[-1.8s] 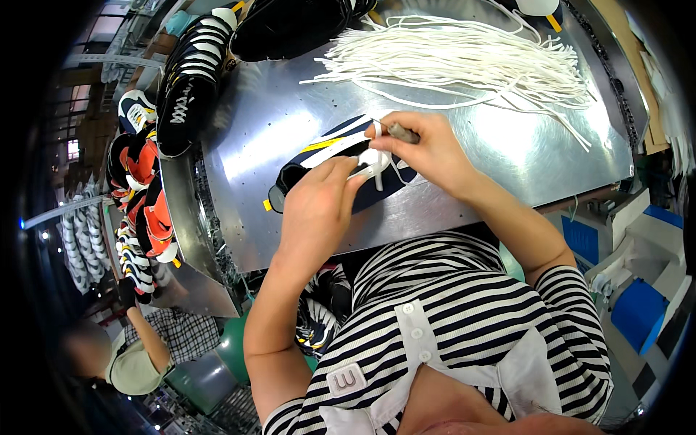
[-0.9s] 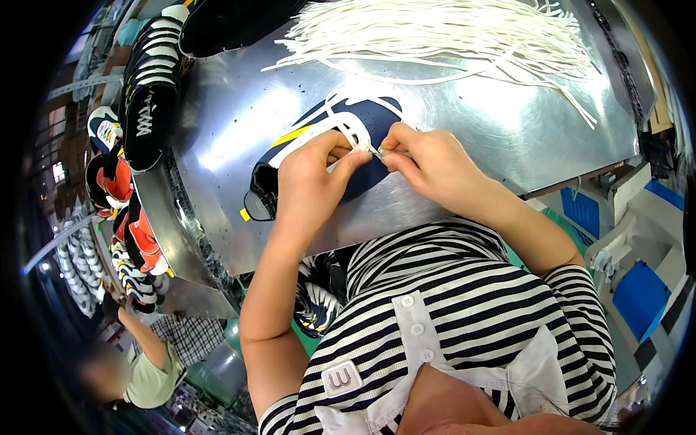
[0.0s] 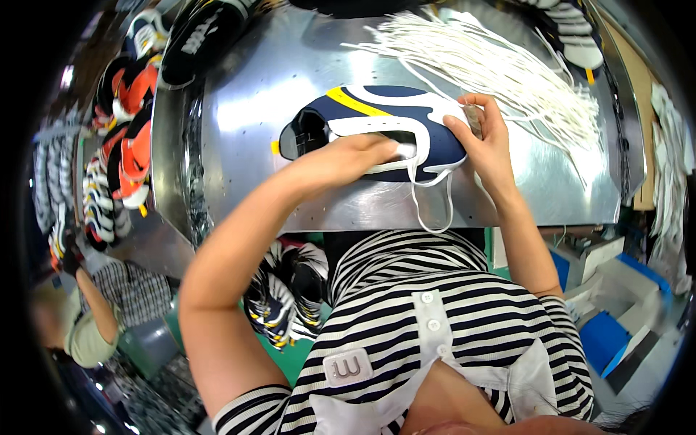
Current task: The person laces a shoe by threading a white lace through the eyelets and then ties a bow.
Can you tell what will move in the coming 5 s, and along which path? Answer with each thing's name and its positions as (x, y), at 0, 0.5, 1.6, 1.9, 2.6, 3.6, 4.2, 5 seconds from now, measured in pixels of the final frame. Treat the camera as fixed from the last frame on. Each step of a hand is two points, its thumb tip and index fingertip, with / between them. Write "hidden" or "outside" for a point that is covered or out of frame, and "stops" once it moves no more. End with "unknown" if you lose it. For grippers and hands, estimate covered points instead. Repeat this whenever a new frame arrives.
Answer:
navy, white and yellow sneaker: (375, 130) (393, 142) (413, 134) (414, 131) (414, 131) (414, 143) (437, 136) (437, 141)
white shoelace: (415, 179) (417, 180) (319, 130) (427, 126) (438, 131) (439, 140) (453, 149) (457, 156)
small awl with gray-brown handle: (472, 117) (470, 124) (495, 131) (523, 131) (561, 118) (458, 106) (472, 142) (473, 146)
left hand: (406, 154)/(396, 152) (403, 136)/(399, 135) (220, 149)/(218, 144) (413, 122)/(417, 117) (421, 124)/(423, 118) (425, 120)/(413, 129) (445, 124)/(439, 136) (444, 142)/(440, 141)
right hand: (441, 124)/(459, 105) (443, 123)/(452, 118) (469, 140)/(483, 123) (489, 126)/(488, 114) (529, 112)/(517, 87) (445, 100)/(445, 95) (453, 140)/(464, 128) (471, 151)/(472, 147)

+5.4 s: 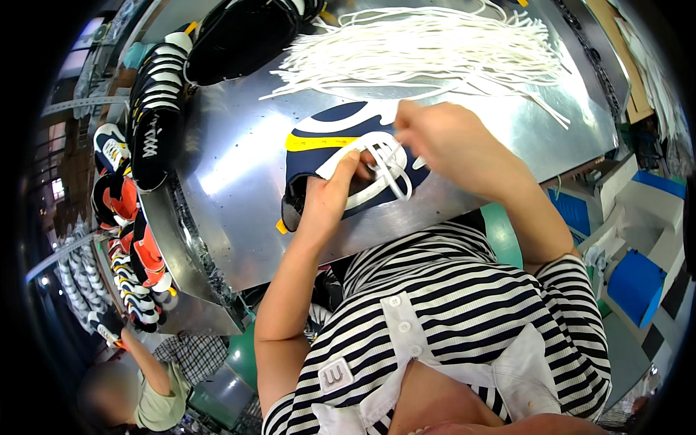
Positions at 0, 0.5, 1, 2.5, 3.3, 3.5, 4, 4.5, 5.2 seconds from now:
navy, white and yellow sneaker: (350, 158) (352, 155) (344, 167) (337, 172) (340, 187) (346, 183) (339, 201) (336, 200) (341, 184)
white shoelace: (386, 163) (373, 157) (370, 156) (366, 156) (373, 206) (378, 206) (369, 197) (364, 200) (365, 181)
small awl with gray-brown handle: (391, 124) (374, 102) (381, 93) hidden (372, 185) (381, 180) (369, 159) (381, 182) (410, 159)
left hand: (360, 158)/(365, 161) (305, 196)/(305, 187) (358, 194)/(350, 189) (364, 197)/(355, 188) (367, 220)/(362, 217) (371, 218)/(366, 216) (359, 200)/(314, 167) (347, 193)/(323, 176) (333, 184)/(317, 164)
right hand: (398, 133)/(400, 121) (370, 109)/(374, 97) (377, 106)/(377, 93) (368, 176)/(374, 170) (370, 196)/(362, 184) (373, 198)/(363, 185) (351, 180)/(350, 172) (368, 187)/(370, 176) (399, 176)/(401, 155)

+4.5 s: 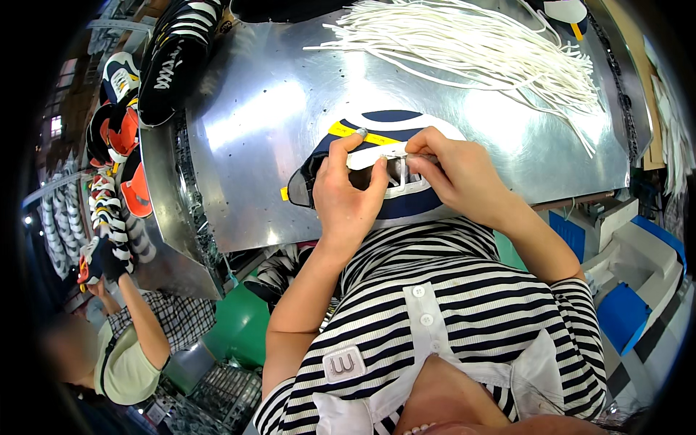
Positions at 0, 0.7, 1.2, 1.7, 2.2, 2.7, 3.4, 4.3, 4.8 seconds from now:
navy, white and yellow sneaker: (375, 165) (385, 151) (372, 148) (374, 147) (357, 112) (359, 127) (361, 127) (369, 142) (363, 142)
white shoelace: (400, 174) (403, 155) (392, 146) (393, 146) (394, 124) (395, 127) (394, 118) (391, 139) (389, 169)
small awl with gray-brown handle: (425, 159) (460, 143) (437, 129) (453, 115) (450, 155) (428, 149) (430, 135) hidden hidden
left hand: (382, 163)/(360, 140) (369, 150)/(356, 126) (365, 150)/(324, 116) (368, 178)/(344, 145) (374, 143)/(362, 137) (371, 150)/(368, 134) (388, 149)/(371, 142) (393, 174)/(387, 166) (382, 176)/(382, 173)
right hand: (411, 161)/(414, 151) (445, 157)/(452, 136) (431, 136)/(435, 124) (436, 122)/(437, 112) (422, 165)/(420, 153) (403, 159)/(399, 152) (419, 139)/(425, 127) (396, 154)/(404, 154) (402, 168)/(397, 153)

